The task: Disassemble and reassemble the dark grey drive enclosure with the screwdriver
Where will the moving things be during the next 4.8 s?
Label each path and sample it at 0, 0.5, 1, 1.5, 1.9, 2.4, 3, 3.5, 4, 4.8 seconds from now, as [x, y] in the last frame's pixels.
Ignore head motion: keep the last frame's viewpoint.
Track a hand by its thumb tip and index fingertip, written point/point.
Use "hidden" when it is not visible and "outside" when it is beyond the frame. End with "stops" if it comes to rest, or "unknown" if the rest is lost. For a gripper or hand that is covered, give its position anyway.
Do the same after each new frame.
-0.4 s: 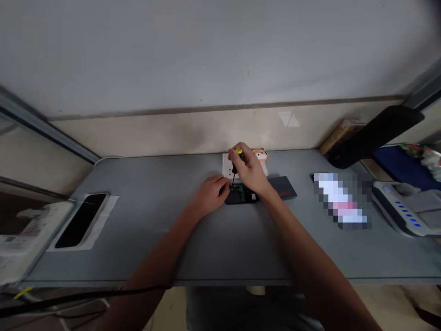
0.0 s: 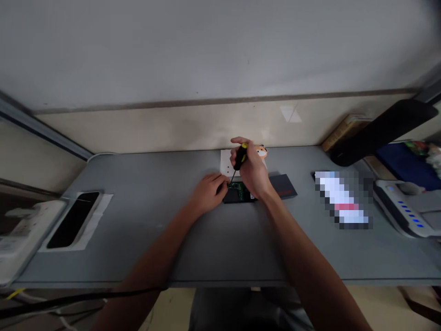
black and yellow screwdriver: [238, 161] [243, 160] [244, 164] [245, 166] [248, 170] [247, 170] [247, 167] [245, 168] [246, 167] [284, 186]
left hand: [223, 183]/[229, 185] [223, 183]/[229, 185] [220, 184]/[230, 184] [219, 184]/[230, 184] [220, 185]/[231, 183] [220, 184]/[231, 184] [220, 183]/[231, 184] [220, 183]/[230, 184] [218, 184]/[230, 183] [229, 205]/[233, 175]
right hand: [250, 139]/[235, 149] [254, 140]/[240, 144] [259, 140]/[240, 151] [263, 140]/[241, 154] [244, 147]/[254, 158] [242, 148]/[253, 157] [237, 153]/[244, 158] [258, 143]/[239, 150] [249, 147]/[242, 150] [280, 200]/[266, 182]

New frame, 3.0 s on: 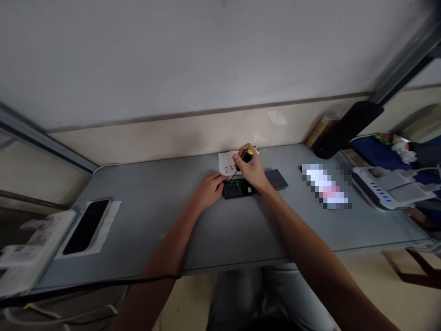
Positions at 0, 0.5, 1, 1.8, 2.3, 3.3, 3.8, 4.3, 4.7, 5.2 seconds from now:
black and yellow screwdriver: [242, 163] [240, 164] [241, 163] [275, 179] [253, 183] [254, 163] [258, 166] stops
dark grey enclosure cover: [274, 180] [274, 180] [274, 180] [267, 182] [246, 184] [240, 180] stops
tiny black screw: hidden hidden hidden hidden hidden [232, 166] [232, 177] [229, 181] [229, 182] hidden
left hand: [220, 182]/[229, 182] [219, 182]/[229, 182] [218, 183]/[229, 182] [229, 200]/[230, 174] [231, 201]/[231, 170] [229, 180]/[232, 182] [219, 177]/[227, 173] [224, 186]/[229, 183] [225, 186]/[231, 181] [226, 183]/[230, 183]
right hand: [233, 151]/[239, 157] [248, 142]/[234, 150] [241, 146]/[236, 150] [273, 191]/[260, 177] [252, 196]/[240, 183] [255, 154]/[256, 163] [263, 148]/[260, 162] [258, 151]/[258, 165] stops

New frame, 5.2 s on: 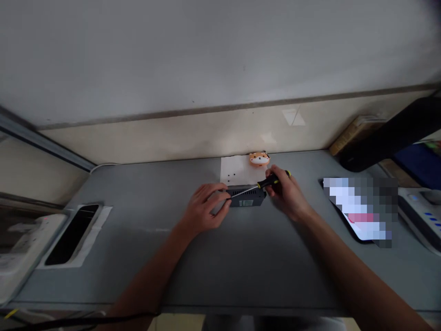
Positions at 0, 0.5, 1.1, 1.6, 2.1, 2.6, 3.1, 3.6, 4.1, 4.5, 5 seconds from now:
black and yellow screwdriver: [265, 183] [268, 176] [265, 174] [274, 173] [265, 183] [266, 183] [266, 183] [267, 183] [263, 175] [270, 174] [279, 180]
enclosure base with green circuit board: [245, 200] [246, 200] [246, 199] [245, 199] [245, 199] [246, 200] [246, 200] [246, 200] [246, 200] [235, 199] [237, 199]
dark grey enclosure cover: [245, 193] [246, 193] [246, 193] [245, 193] [245, 193] [246, 193] [246, 193] [246, 193] [246, 192] [235, 192] [237, 193]
tiny black screw: [234, 174] [234, 174] [234, 174] [234, 174] [234, 174] [234, 174] [234, 174] [234, 174] [234, 175] [235, 176] [247, 194]
left hand: [226, 199]/[230, 200] [228, 198]/[232, 200] [230, 196]/[229, 193] [225, 201]/[230, 191] [221, 201]/[227, 193] [223, 200]/[228, 194] [224, 200]/[228, 195] [225, 202]/[231, 200] [228, 200]/[232, 201] [218, 196]/[222, 199] [234, 196]/[239, 194]
right hand: [268, 164]/[267, 178] [274, 160]/[272, 174] [266, 164]/[265, 173] [285, 158]/[281, 171] [275, 165]/[268, 180] [275, 163]/[269, 179] [275, 163]/[269, 177] [273, 165]/[269, 179] [264, 167]/[264, 174] [280, 158]/[272, 171] [297, 152]/[284, 173]

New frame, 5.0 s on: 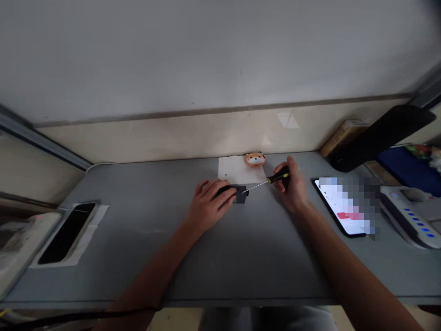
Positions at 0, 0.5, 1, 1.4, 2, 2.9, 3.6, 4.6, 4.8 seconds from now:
black and yellow screwdriver: [274, 178] [273, 177] [251, 176] [254, 174] [266, 168] [271, 172] [273, 177] [264, 180] [265, 181]
enclosure base with green circuit board: [234, 197] [236, 197] [240, 199] [240, 198] [240, 200] [243, 202] [241, 197] stops
dark grey enclosure cover: [234, 190] [234, 191] [238, 194] [238, 194] [240, 189] [242, 197] stops
tiny black screw: [225, 175] [225, 175] [225, 175] [228, 170] [235, 167] [240, 175] hidden hidden hidden
left hand: [230, 194]/[235, 192] [230, 195]/[240, 194] [235, 198]/[247, 197] [233, 199]/[248, 197] [228, 196]/[229, 191] [235, 216]/[237, 188] [226, 187]/[225, 199] [225, 200]/[225, 189] [226, 203]/[225, 189]
right hand: [290, 152]/[278, 172] [291, 152]/[277, 171] [254, 171]/[249, 176] [257, 168]/[252, 174] [280, 155]/[266, 167] [280, 157]/[272, 169] [284, 164]/[278, 174] [272, 169]/[268, 178] [273, 169]/[269, 177]

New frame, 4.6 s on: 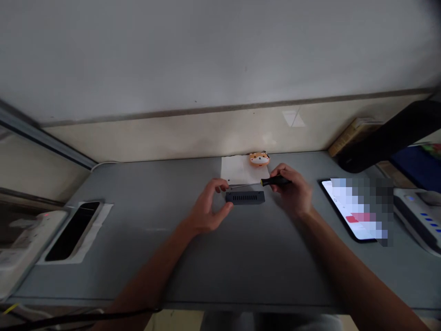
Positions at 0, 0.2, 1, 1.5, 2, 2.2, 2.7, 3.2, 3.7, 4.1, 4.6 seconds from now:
black and yellow screwdriver: [269, 181] [270, 182] [268, 178] [258, 179] [284, 174] stops
tiny black screw: [229, 179] [229, 179] [229, 179] [229, 178] [247, 179] hidden hidden hidden hidden hidden hidden
left hand: [229, 201]/[228, 190] [230, 204]/[228, 190] [228, 202]/[233, 196] [234, 207]/[247, 194] [226, 200]/[242, 193] [226, 198]/[239, 191] [233, 199]/[242, 188] [233, 200]/[244, 188] stops
right hand: [278, 170]/[273, 179] [279, 170]/[274, 178] [275, 167]/[270, 176] [261, 170]/[257, 178] [300, 152]/[292, 169] [301, 152]/[293, 171] [297, 154]/[290, 172] [296, 154]/[288, 172] [297, 154]/[291, 171] stops

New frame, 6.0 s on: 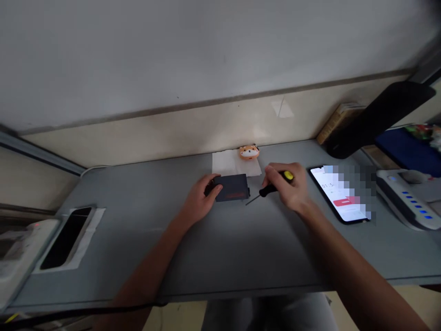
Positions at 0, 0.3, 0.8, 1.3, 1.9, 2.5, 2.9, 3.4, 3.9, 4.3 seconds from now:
black and yellow screwdriver: [269, 188] [261, 193] [251, 199] [248, 200] [266, 182] [278, 168] [279, 167] [259, 180] [261, 178] [263, 179]
enclosure base with green circuit board: [232, 189] [231, 189] [233, 195] [234, 194] [236, 193] [233, 194] [236, 194] [222, 208] stops
dark grey enclosure cover: [232, 187] [231, 188] [233, 192] [234, 192] [236, 191] [233, 191] [236, 191] [222, 206] stops
left hand: [219, 185]/[220, 178] [219, 185]/[220, 180] [222, 188]/[223, 185] [218, 192]/[227, 189] [230, 196]/[231, 198] [222, 168]/[221, 170] [235, 196]/[233, 184] [219, 188]/[229, 188] [224, 194]/[229, 190] [222, 193]/[229, 191]
right hand: [261, 165]/[265, 190] [251, 180]/[259, 199] [242, 186]/[247, 204] [240, 188]/[244, 207] [270, 156]/[264, 179] [285, 146]/[279, 166] [288, 142]/[277, 165] [259, 159]/[257, 180] [261, 156]/[259, 178] [264, 156]/[260, 177]

